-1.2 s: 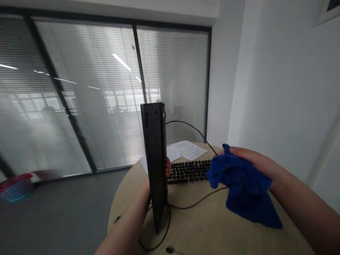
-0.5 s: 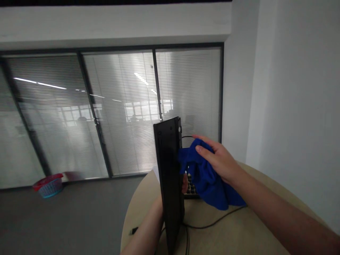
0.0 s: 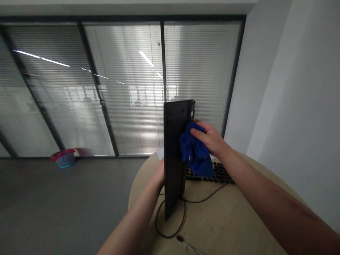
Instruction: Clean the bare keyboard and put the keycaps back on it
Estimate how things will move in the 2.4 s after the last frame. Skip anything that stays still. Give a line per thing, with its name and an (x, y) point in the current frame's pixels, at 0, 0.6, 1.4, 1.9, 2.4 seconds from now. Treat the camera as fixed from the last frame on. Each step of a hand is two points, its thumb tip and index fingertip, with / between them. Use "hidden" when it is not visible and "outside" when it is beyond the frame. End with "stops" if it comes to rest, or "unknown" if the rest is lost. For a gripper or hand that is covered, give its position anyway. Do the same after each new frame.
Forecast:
black keyboard without keycaps: (176, 159) (165, 160) (166, 163) (169, 150) (169, 149)
blue cleaning cloth: (195, 151) (196, 159) (154, 121) (175, 188) (177, 201)
left hand: (168, 147)/(175, 147) (153, 112)/(146, 97) (147, 113)/(149, 104) (148, 109)/(151, 104) (155, 108)/(151, 103)
right hand: (189, 131)/(187, 133) (186, 135)/(185, 135) (156, 131)/(148, 118) (163, 204)/(163, 205) (178, 204)/(171, 202)

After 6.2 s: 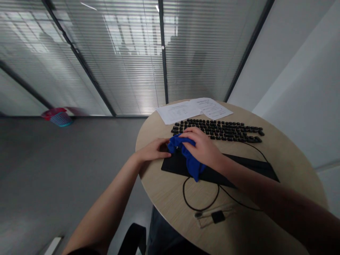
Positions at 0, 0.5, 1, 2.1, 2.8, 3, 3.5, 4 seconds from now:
black keyboard without keycaps: hidden (222, 167) (212, 166) (210, 167) (209, 166) stops
blue cleaning cloth: (189, 156) (179, 153) (224, 154) (205, 151) (206, 147) (226, 151) (202, 146) (212, 147)
right hand: (184, 143)/(177, 140) (178, 153)/(172, 146) (231, 164)/(222, 155) (211, 162)/(206, 161) (211, 155)/(206, 155) (231, 157)/(225, 158) (208, 151)/(204, 153) (220, 152)/(215, 155)

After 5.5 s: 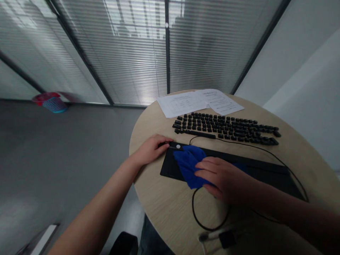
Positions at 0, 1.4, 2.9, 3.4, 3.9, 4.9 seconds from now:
black keyboard without keycaps: (229, 170) (208, 166) (212, 166) (213, 165) (216, 165) (231, 168)
blue cleaning cloth: (192, 165) (251, 167) (271, 171) outside (315, 214) (267, 218)
left hand: (169, 145)/(175, 142) (173, 142)/(171, 139) (171, 144)/(171, 139) (172, 143)/(171, 137) (171, 143)/(166, 134) (185, 139)/(179, 136)
right hand: (204, 185)/(195, 178) (251, 184)/(245, 166) (273, 181)/(268, 170) outside (328, 205)/(298, 198) (205, 181)/(206, 157)

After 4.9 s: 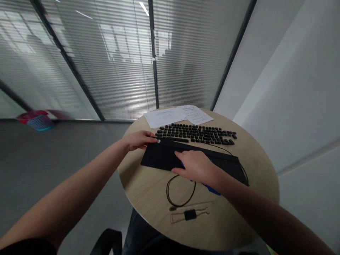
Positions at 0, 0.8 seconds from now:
black keyboard without keycaps: (192, 159) (221, 131)
blue cleaning cloth: (212, 189) (231, 148)
left hand: (160, 141)/(157, 141) (217, 92)/(215, 91)
right hand: (174, 169)/(177, 154) (218, 145)/(223, 131)

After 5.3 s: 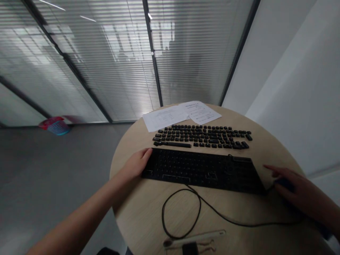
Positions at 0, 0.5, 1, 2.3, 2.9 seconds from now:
blue cleaning cloth: (290, 193) hidden hidden (216, 216) (193, 216)
left hand: (153, 149)/(154, 153) (144, 165)/(150, 160) (143, 168)/(149, 160) (186, 242)/(193, 227) (170, 238)/(175, 221)

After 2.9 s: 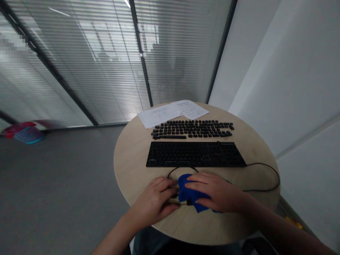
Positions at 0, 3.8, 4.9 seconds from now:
blue cleaning cloth: (193, 192) (189, 172) (189, 172)
left hand: (178, 207)/(180, 194) (149, 128)/(151, 128) (169, 122)/(169, 119)
right hand: (197, 203)/(185, 187) (231, 142)/(230, 145) (230, 136)/(228, 138)

